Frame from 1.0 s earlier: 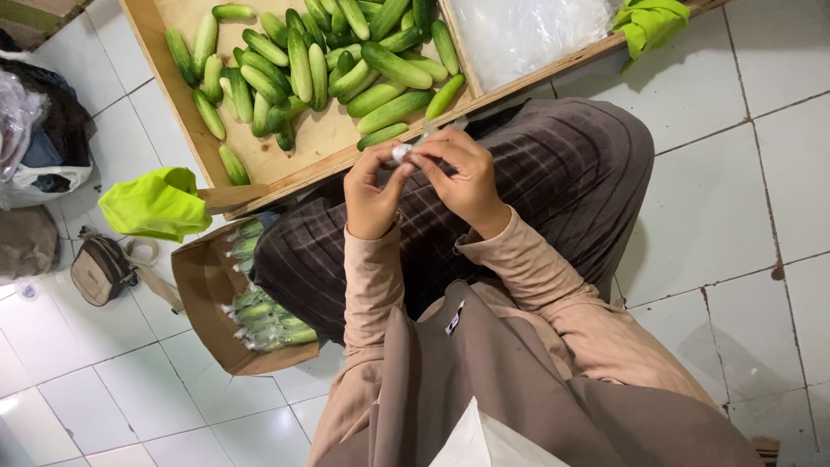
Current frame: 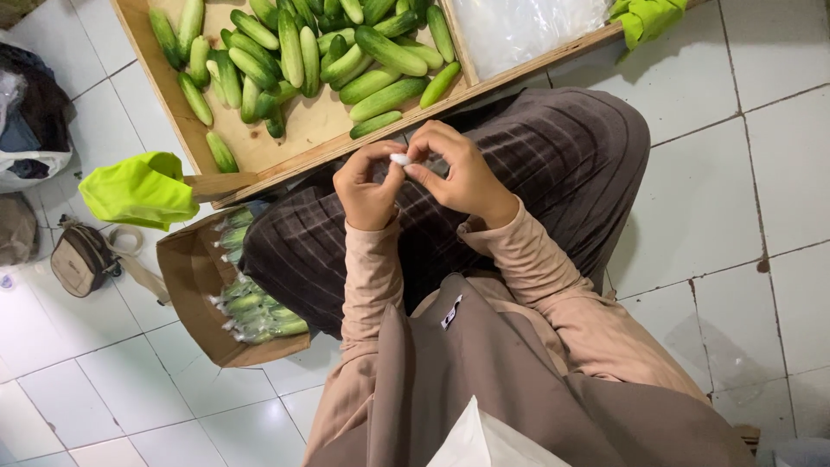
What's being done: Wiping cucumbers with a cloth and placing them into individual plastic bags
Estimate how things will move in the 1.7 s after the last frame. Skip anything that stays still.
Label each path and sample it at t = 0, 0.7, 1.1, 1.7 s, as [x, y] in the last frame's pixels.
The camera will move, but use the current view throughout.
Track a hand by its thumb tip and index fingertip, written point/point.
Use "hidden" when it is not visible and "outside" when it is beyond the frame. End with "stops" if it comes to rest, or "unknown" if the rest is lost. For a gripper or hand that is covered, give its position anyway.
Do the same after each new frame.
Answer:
cucumber in clear plastic bag: [407, 169] [414, 202] [420, 210] [380, 193]
left hand: [401, 155]/[399, 152] [410, 163]/[411, 148] [423, 171]/[428, 149] [347, 169]/[353, 156]
right hand: [404, 164]/[407, 161] [415, 158]/[411, 160] [434, 141]/[435, 149] [388, 192]/[384, 182]

